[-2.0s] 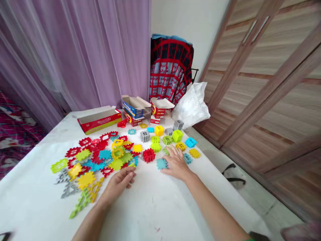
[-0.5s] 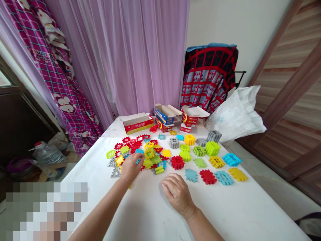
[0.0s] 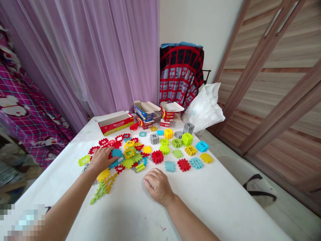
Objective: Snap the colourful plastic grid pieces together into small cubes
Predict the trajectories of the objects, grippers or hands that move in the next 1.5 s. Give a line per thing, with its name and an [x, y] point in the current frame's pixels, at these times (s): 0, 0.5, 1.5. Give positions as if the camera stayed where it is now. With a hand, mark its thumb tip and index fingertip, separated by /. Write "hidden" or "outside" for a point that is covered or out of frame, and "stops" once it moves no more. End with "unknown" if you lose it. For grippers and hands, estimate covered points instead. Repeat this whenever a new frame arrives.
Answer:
solid blue square tile: [116, 153] [131, 172] [138, 179]
left hand: [117, 155]/[114, 149] [130, 177]/[126, 166] [130, 185]/[132, 182]
right hand: [145, 179]/[143, 182] [148, 176]/[144, 171] [142, 186]/[140, 176]

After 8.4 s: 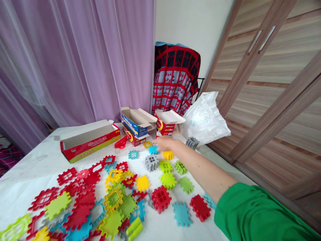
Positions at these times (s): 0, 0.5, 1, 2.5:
right hand: [158, 150]/[152, 146] [167, 176]/[160, 170] outside outside

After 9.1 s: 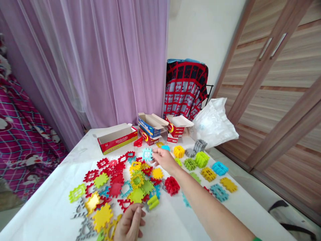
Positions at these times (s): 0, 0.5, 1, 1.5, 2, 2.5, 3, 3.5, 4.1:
teal window grid tile: [147, 154] [154, 196] [175, 221] [197, 201] [219, 187] [218, 188] stops
right hand: [151, 153]/[149, 154] [159, 199]/[158, 199] [182, 234]/[171, 209] [209, 215]/[198, 195] [228, 198]/[218, 183] [226, 198]/[216, 185] stops

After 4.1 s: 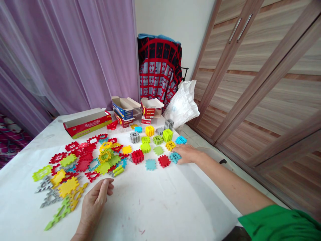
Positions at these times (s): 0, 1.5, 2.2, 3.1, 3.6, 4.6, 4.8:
solid green square tile: [114, 160] [114, 160] [114, 160] [110, 163] [98, 181] [98, 184] [99, 187]
left hand: [110, 180]/[113, 182] [109, 181]/[113, 182] [82, 185]/[91, 187] [81, 191]/[89, 189] [89, 191]/[93, 185] [87, 190]/[94, 186] [88, 189]/[97, 186]
right hand: [179, 163]/[174, 155] [182, 145]/[178, 141] [118, 169]/[114, 170] [115, 161]/[113, 161] [104, 174]/[104, 175] [101, 196]/[102, 183] [105, 194]/[104, 184]

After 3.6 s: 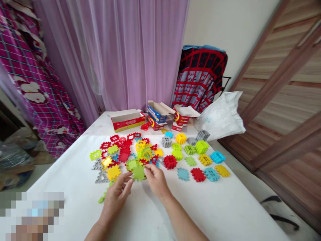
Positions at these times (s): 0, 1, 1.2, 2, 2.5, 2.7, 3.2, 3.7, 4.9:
solid green square tile: [139, 173] [139, 176] [139, 179] [147, 185] [196, 161] [195, 160] [193, 160] stops
left hand: [134, 180]/[134, 175] [135, 178]/[135, 176] [134, 178]/[135, 177] [139, 182]/[142, 181] [138, 179]/[140, 179] [138, 179]/[139, 179] [137, 180]/[138, 180] [139, 180]/[139, 180] [141, 181]/[140, 180]
right hand: [146, 168]/[144, 170] [141, 188]/[142, 176] [145, 187]/[144, 177] [152, 193]/[148, 176] [203, 169]/[199, 157] [202, 166]/[197, 156] [201, 165]/[193, 156] [199, 164]/[189, 156] [198, 165]/[191, 157]

